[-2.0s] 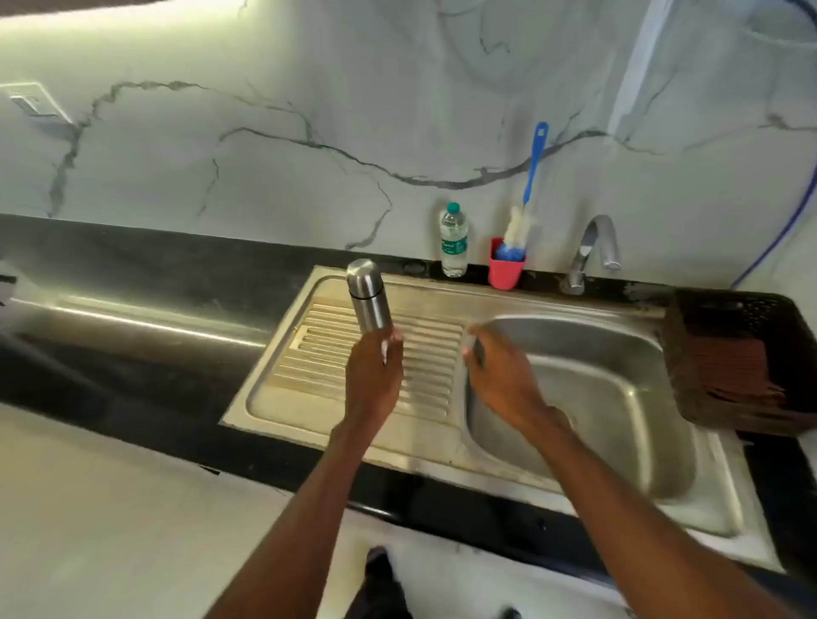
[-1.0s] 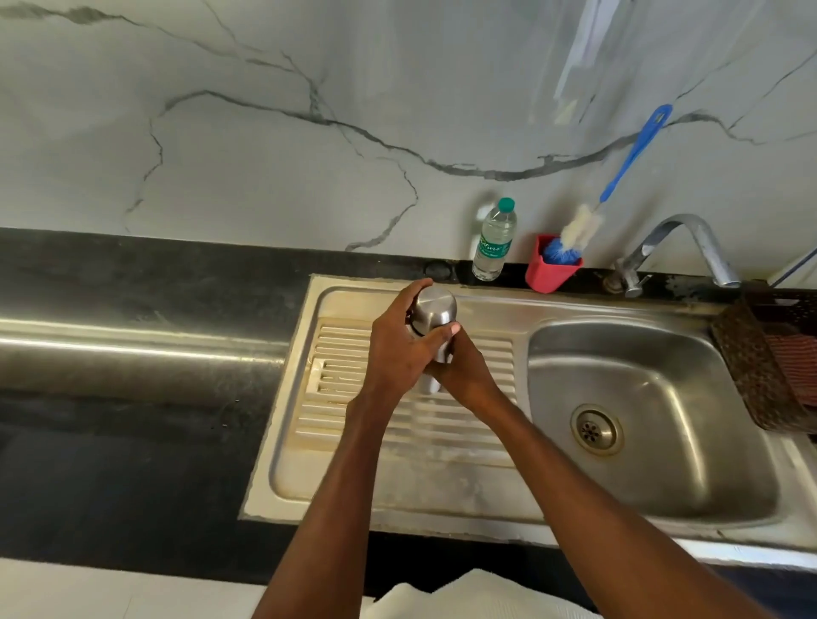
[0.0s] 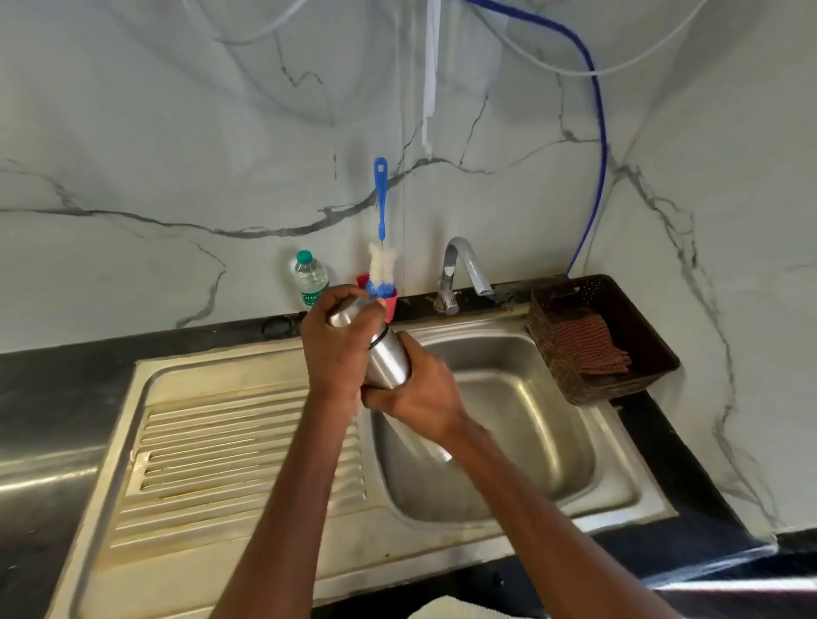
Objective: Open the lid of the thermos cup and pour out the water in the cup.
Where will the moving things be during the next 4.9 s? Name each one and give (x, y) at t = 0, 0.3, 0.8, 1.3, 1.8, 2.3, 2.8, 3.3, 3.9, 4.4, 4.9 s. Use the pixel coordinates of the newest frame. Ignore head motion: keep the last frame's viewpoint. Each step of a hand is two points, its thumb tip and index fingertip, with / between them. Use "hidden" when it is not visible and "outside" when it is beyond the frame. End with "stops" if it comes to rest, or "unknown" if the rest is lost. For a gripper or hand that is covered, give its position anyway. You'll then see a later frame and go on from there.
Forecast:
stainless steel thermos body: (402, 389) (432, 392) (422, 397) (414, 405) (366, 426) (289, 470) (329, 459) (416, 421) (443, 420) (409, 437) (372, 449)
steel cup lid with black interior: (356, 318) (387, 323) (368, 332) (363, 340) (244, 407) (213, 472) stops
black thermos stopper: hidden hidden hidden hidden (324, 361) (269, 404) (302, 393) (363, 353) (373, 364) (343, 385) (275, 418)
left hand: (381, 311)/(368, 302) (397, 322)/(382, 294) (408, 336)/(369, 300) (384, 352)/(367, 308) (269, 408)/(242, 383) (235, 482)/(187, 454) (251, 407)/(250, 381) (389, 347)/(382, 337) (411, 363)/(384, 337) (359, 413)/(352, 359) (273, 423)/(262, 415)
right hand: (359, 393)/(375, 349) (389, 389)/(406, 343) (380, 400)/(392, 354) (370, 406)/(382, 361) (322, 440)/(339, 394) (247, 488)/(264, 437) (287, 471)/(298, 421) (373, 428)/(385, 387) (406, 436)/(410, 392) (370, 460)/(375, 410) (336, 477)/(338, 421)

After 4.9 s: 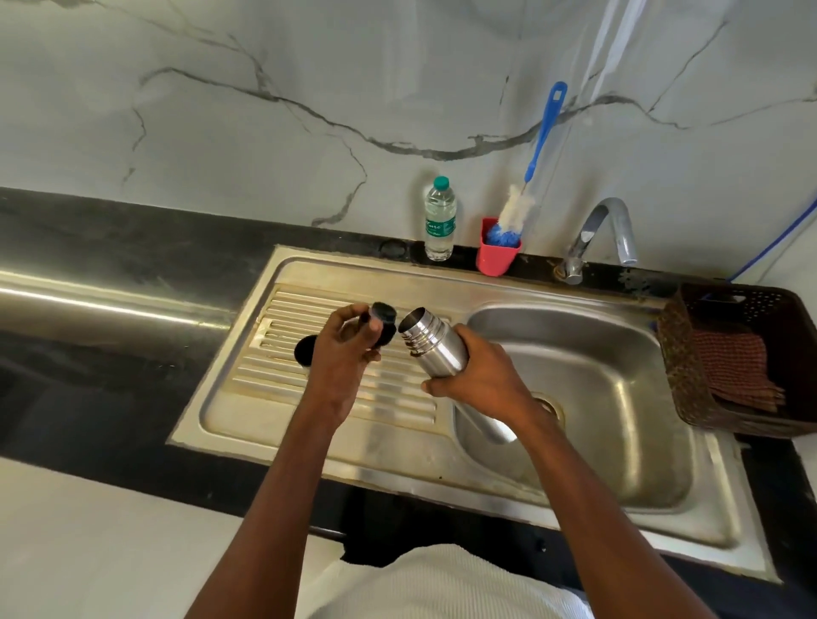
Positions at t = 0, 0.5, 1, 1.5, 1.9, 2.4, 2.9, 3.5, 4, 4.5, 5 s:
stainless steel thermos body: (461, 378) (423, 386) (438, 383) (515, 384) (578, 391) (597, 405) (596, 399) (606, 351) (623, 347) (549, 387) (496, 356)
black thermos stopper: (377, 324) (353, 386) (343, 384) (350, 384) stops
left hand: (383, 320)/(373, 314) (370, 398)/(348, 369) (355, 366)/(352, 360) (441, 354)/(436, 344) (471, 384)/(464, 334) (458, 389)/(456, 342) (456, 388)/(455, 343) (457, 387)/(454, 343) (458, 387)/(455, 343) (496, 349)/(493, 356) (470, 342)/(459, 338)
right hand: (422, 389)/(437, 342) (388, 403)/(402, 356) (405, 400)/(418, 353) (477, 378)/(508, 345) (540, 378)/(582, 355) (561, 419)/(569, 379) (567, 414)/(568, 368) (563, 384)/(577, 365) (578, 380)/(586, 357) (517, 406)/(512, 348) (536, 361)/(558, 375)

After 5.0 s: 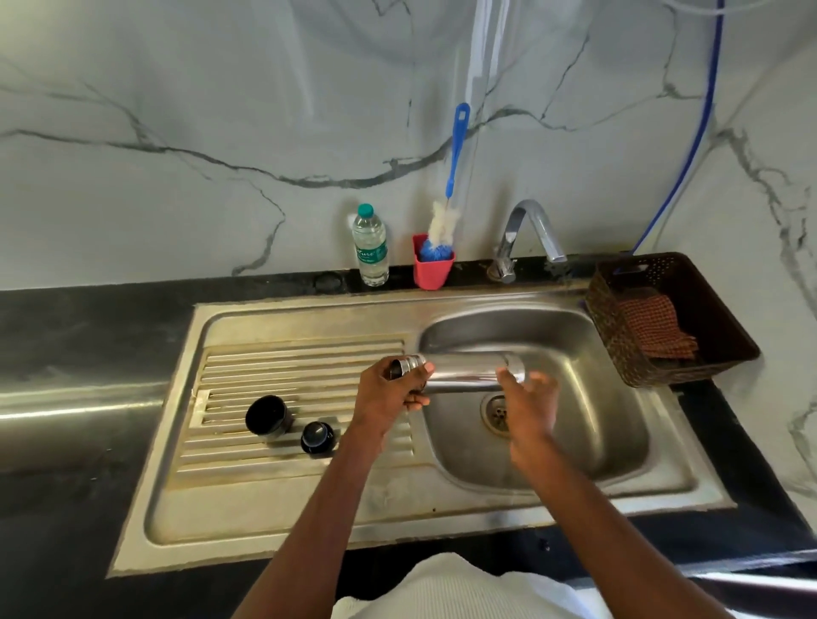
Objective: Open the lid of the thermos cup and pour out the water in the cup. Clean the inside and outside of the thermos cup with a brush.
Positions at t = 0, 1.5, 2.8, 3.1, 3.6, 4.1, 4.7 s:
stainless steel thermos body: (460, 371) (267, 333) stops
blue and white bottle brush: (449, 194) (449, 194) (449, 194) (449, 194) (449, 194) (449, 189) (480, 176)
left hand: (433, 367)/(419, 363) (246, 415)/(240, 377) (374, 376)/(385, 354) (390, 366)/(363, 329) stops
right hand: (498, 368)/(519, 375) (242, 365)/(281, 323) (432, 352)/(428, 350) (437, 338)/(433, 332) (455, 239)/(442, 226) (472, 205)/(451, 197) (487, 174)/(481, 181)

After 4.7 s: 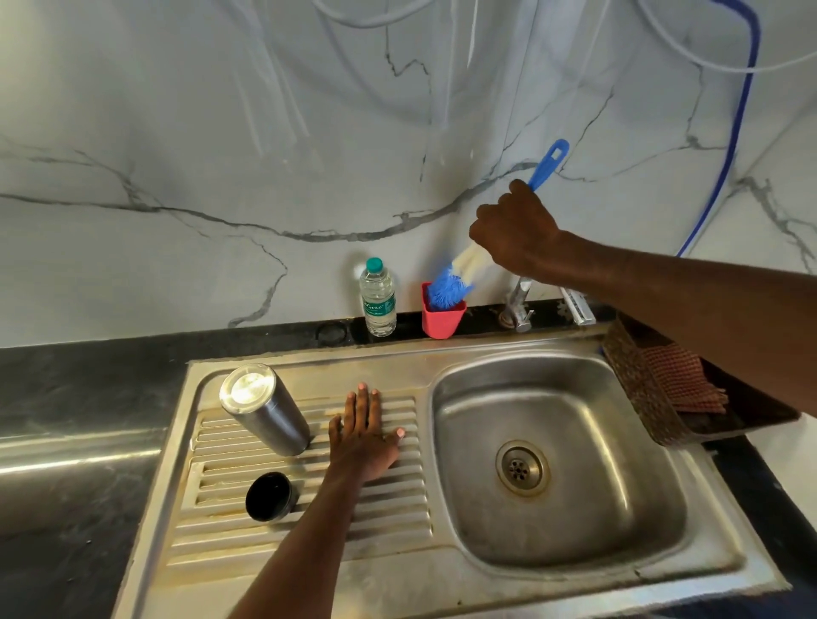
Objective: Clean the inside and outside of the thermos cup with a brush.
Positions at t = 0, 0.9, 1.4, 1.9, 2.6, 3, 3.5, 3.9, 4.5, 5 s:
stainless steel thermos body: (268, 411) (268, 411) (268, 411) (268, 411) (268, 411) (268, 410) (353, 379) (386, 404) (350, 395) (378, 388)
blue and white bottle brush: (498, 232) (536, 306) (522, 343) (518, 357) (506, 429) (543, 468) (590, 479) (599, 456) (575, 457) (532, 452)
left hand: (399, 428)/(373, 390) (399, 427)/(374, 391) (399, 427)/(373, 391) (401, 428)/(373, 390) (279, 459)/(235, 459) (303, 413)/(246, 401) (389, 381)/(350, 374) (388, 392)/(372, 395) (352, 363)/(350, 383) (377, 360)/(369, 378)
right hand: (506, 231)/(500, 238) (530, 315)/(534, 302) (524, 340)/(518, 340) (521, 354)/(514, 352) (497, 443)/(495, 421) (520, 456)/(536, 445) (564, 460)/(574, 447) (581, 450)/(586, 457) (555, 462)/(554, 451) (506, 448)/(511, 438)

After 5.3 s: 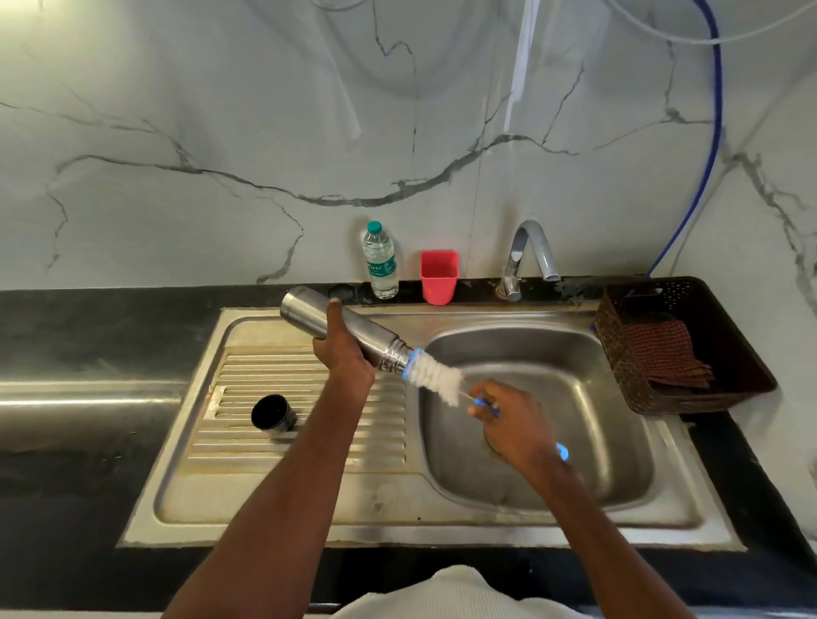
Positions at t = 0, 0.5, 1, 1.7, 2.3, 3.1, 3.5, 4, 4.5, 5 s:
stainless steel thermos body: (345, 329) (377, 327) (371, 324) (366, 325) (371, 324) (368, 333) (374, 336) (368, 327) (330, 321) (341, 324)
blue and white bottle brush: (466, 394) (431, 378) (423, 369) (421, 373) (425, 375) (424, 380) (429, 382) (435, 360) (437, 384) (438, 387)
left hand: (344, 300)/(339, 322) (375, 301)/(373, 316) (365, 297)/(374, 309) (364, 299)/(369, 312) (365, 300)/(370, 311) (365, 306)/(368, 321) (368, 309)/(371, 326) (374, 298)/(376, 323) (330, 300)/(334, 313) (339, 303)/(348, 313)
right hand: (467, 409)/(470, 394) (441, 375)/(430, 391) (453, 388)/(451, 398) (444, 386)/(441, 397) (441, 376)/(439, 403) (437, 382)/(435, 400) (450, 388)/(444, 403) (444, 369)/(452, 376) (451, 383)/(455, 415) (445, 397)/(456, 399)

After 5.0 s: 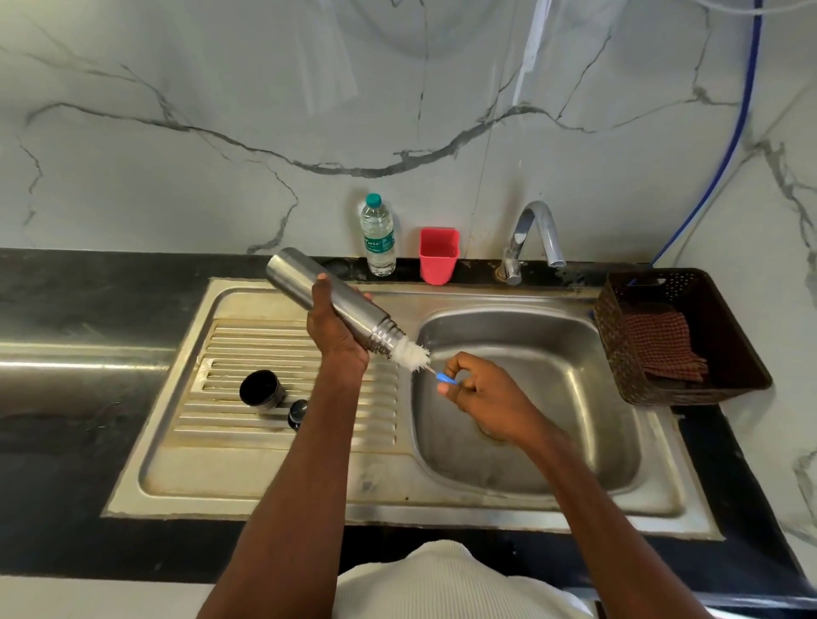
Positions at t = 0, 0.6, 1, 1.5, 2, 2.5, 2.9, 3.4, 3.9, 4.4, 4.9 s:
stainless steel thermos body: (334, 301) (326, 296) (313, 312) (329, 307) (324, 297) (337, 307) (321, 297) (343, 306) (344, 309) (332, 305) (297, 320)
blue and white bottle brush: (433, 371) (435, 363) (442, 367) (432, 370) (430, 373) (420, 361) (436, 368) (405, 345) (407, 348) (415, 370) (438, 371)
left hand: (333, 280)/(343, 291) (328, 275)/(337, 286) (314, 289)/(320, 303) (330, 282)/(345, 297) (323, 272)/(336, 282) (340, 287)/(358, 297) (325, 277)/(338, 284) (346, 284)/(360, 292) (351, 288)/(362, 300) (339, 288)/(352, 296) (306, 301)/(315, 311)
right hand: (439, 382)/(451, 385) (455, 371)/(455, 387) (450, 368)/(466, 387) (439, 374)/(449, 393) (435, 363)/(433, 386) (423, 357)/(417, 369) (440, 371)/(444, 391) (418, 351)/(417, 358) (432, 358)/(429, 362) (423, 367)/(428, 390) (462, 377)/(456, 378)

